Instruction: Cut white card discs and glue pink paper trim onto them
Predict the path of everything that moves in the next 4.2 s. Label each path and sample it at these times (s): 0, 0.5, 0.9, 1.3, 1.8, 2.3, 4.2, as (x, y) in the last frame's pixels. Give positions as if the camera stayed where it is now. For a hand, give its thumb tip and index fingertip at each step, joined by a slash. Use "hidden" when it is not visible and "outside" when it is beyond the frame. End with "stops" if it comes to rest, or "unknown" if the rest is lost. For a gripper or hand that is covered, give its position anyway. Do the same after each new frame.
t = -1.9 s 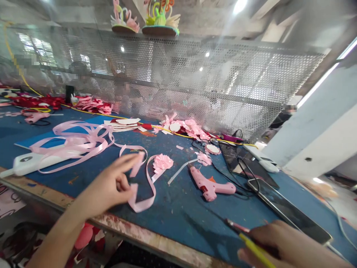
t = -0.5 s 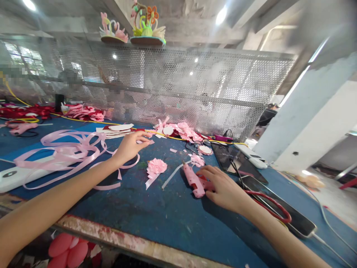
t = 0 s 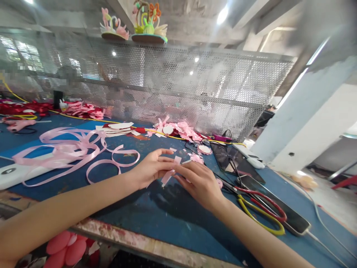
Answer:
red and yellow handled scissors: (252, 205) (252, 205) (252, 205) (252, 205) (252, 205) (252, 205) (268, 189)
short pink ribbon piece: (173, 168) (177, 168) (180, 172) (181, 173) (180, 175) (180, 178) (172, 159)
left hand: (178, 164)/(173, 152) (180, 171)/(171, 157) (182, 173)/(173, 159) (183, 182)/(174, 159) (183, 181)/(175, 164) (185, 183)/(173, 171) (176, 159)/(174, 165)
right hand: (178, 173)/(172, 167) (178, 174)/(176, 175) (176, 174)/(184, 173) (177, 174)/(182, 172) (179, 172)/(178, 175) (180, 173)/(179, 178) (276, 179)/(237, 199)

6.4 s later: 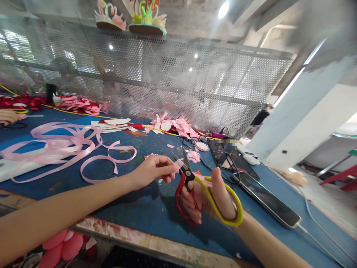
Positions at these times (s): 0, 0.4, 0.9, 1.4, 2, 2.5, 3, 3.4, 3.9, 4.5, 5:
red and yellow handled scissors: hidden (199, 190) (199, 190) (223, 195) (204, 221) stops
pink hot glue gun: (199, 179) (199, 179) (199, 179) (199, 179) (193, 179) (199, 167) (209, 158) (218, 156) (211, 165) (199, 176) (197, 177)
short pink ribbon piece: (178, 165) (178, 165) (178, 165) (174, 159) (175, 183) (170, 166) (162, 156) (160, 153) (162, 154) (166, 158) (168, 163)
left hand: (179, 169)/(174, 173) (180, 168)/(175, 172) (180, 169)/(174, 173) (175, 163)/(174, 165) (177, 183)/(170, 183) (176, 170)/(168, 177) (164, 156)/(166, 157) (169, 154)/(162, 160) (167, 155)/(165, 159) (171, 159)/(171, 167) (173, 163)/(168, 175)

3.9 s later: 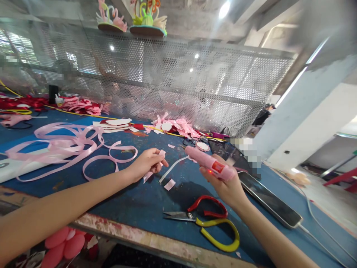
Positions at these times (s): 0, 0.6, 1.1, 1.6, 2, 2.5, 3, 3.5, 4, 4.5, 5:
pink hot glue gun: (211, 165) (199, 176) (197, 177) (197, 176) (197, 176) (197, 176) (196, 169) (186, 171) stops
short pink ribbon piece: (162, 154) (166, 158) (169, 162) (169, 162) (169, 162) (168, 160) (168, 159) (175, 170) (179, 171) (180, 172) (180, 176)
left hand: (168, 155)/(166, 159) (171, 159)/(171, 166) (173, 163)/(169, 174) (172, 164)/(173, 172) (172, 164)/(173, 171) (172, 161)/(173, 169) (171, 158)/(173, 167) (177, 166)/(186, 168) (182, 174)/(182, 173) stops
right hand: (200, 167)/(204, 171) (194, 178)/(203, 184) (193, 179)/(202, 185) (192, 178)/(203, 186) (193, 178)/(202, 186) (193, 178)/(203, 185) (195, 173)/(203, 177) (187, 176)/(184, 176) (183, 179)/(178, 179) (181, 176)/(182, 177) (187, 178)/(179, 179)

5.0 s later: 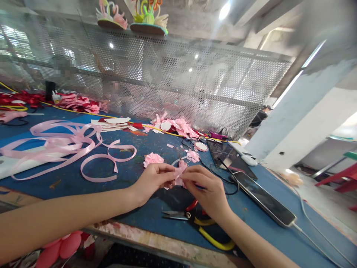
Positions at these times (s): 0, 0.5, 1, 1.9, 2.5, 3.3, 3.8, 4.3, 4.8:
left hand: (181, 173)/(180, 175) (182, 174)/(181, 175) (184, 174)/(183, 175) (185, 174)/(183, 174) (183, 174)/(179, 178) (184, 172)/(181, 176) (184, 171)/(180, 174) (182, 170)/(180, 174) (181, 171)/(174, 163)
right hand: (186, 178)/(178, 179) (182, 179)/(179, 180) (180, 173)/(183, 175) (182, 170)/(188, 174) (184, 171)/(199, 182) (182, 172)/(198, 179) stops

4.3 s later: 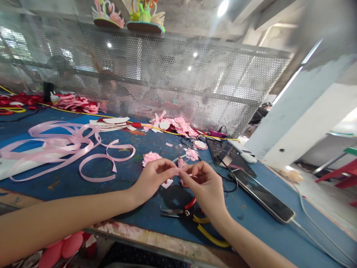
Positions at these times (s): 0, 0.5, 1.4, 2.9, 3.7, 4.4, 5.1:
short pink ribbon piece: (178, 171) (177, 172) (179, 173) (166, 198) (162, 195) (162, 195) (175, 187)
left hand: (180, 168)/(178, 172) (179, 169)/(172, 162) (180, 171)/(172, 160) (148, 133)/(143, 131) (169, 157)/(163, 147) (172, 165)/(167, 154) (180, 181)/(185, 175)
right hand: (180, 170)/(194, 177) (179, 172)/(193, 177) (176, 174)/(190, 181) (174, 195)/(169, 200) (170, 189)/(166, 181) (184, 168)/(181, 180) (185, 169)/(177, 172)

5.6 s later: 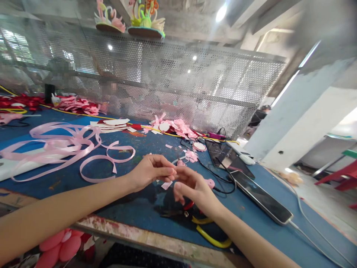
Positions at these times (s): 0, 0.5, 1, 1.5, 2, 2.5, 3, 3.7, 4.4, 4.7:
pink hot glue gun: (184, 168) (184, 168) (185, 176) (191, 166) (196, 174) (192, 181) (191, 180) (189, 176) (178, 170) (178, 170)
short pink ribbon piece: (177, 188) (173, 189) (176, 196) stops
short pink ribbon piece: (166, 185) (166, 185) (166, 185) (168, 184) (161, 157) (161, 159) (162, 159) (160, 156) (168, 171) (173, 169)
left hand: (177, 171)/(173, 169) (158, 142)/(155, 141) (153, 145)/(151, 148) (168, 183)/(166, 183) (166, 157)/(158, 152) (167, 157)/(158, 149) (167, 157)/(157, 148) (164, 153)/(155, 145) (173, 166)/(165, 154) (174, 168)/(166, 157)
right hand: (173, 181)/(171, 171) (172, 187)/(173, 187) (192, 175)/(188, 174) (198, 175)/(193, 167) (190, 176)/(191, 173) (189, 178)/(191, 183) (188, 178)/(192, 184) (189, 175)/(193, 181) (181, 179)/(174, 177) (180, 177)/(174, 178)

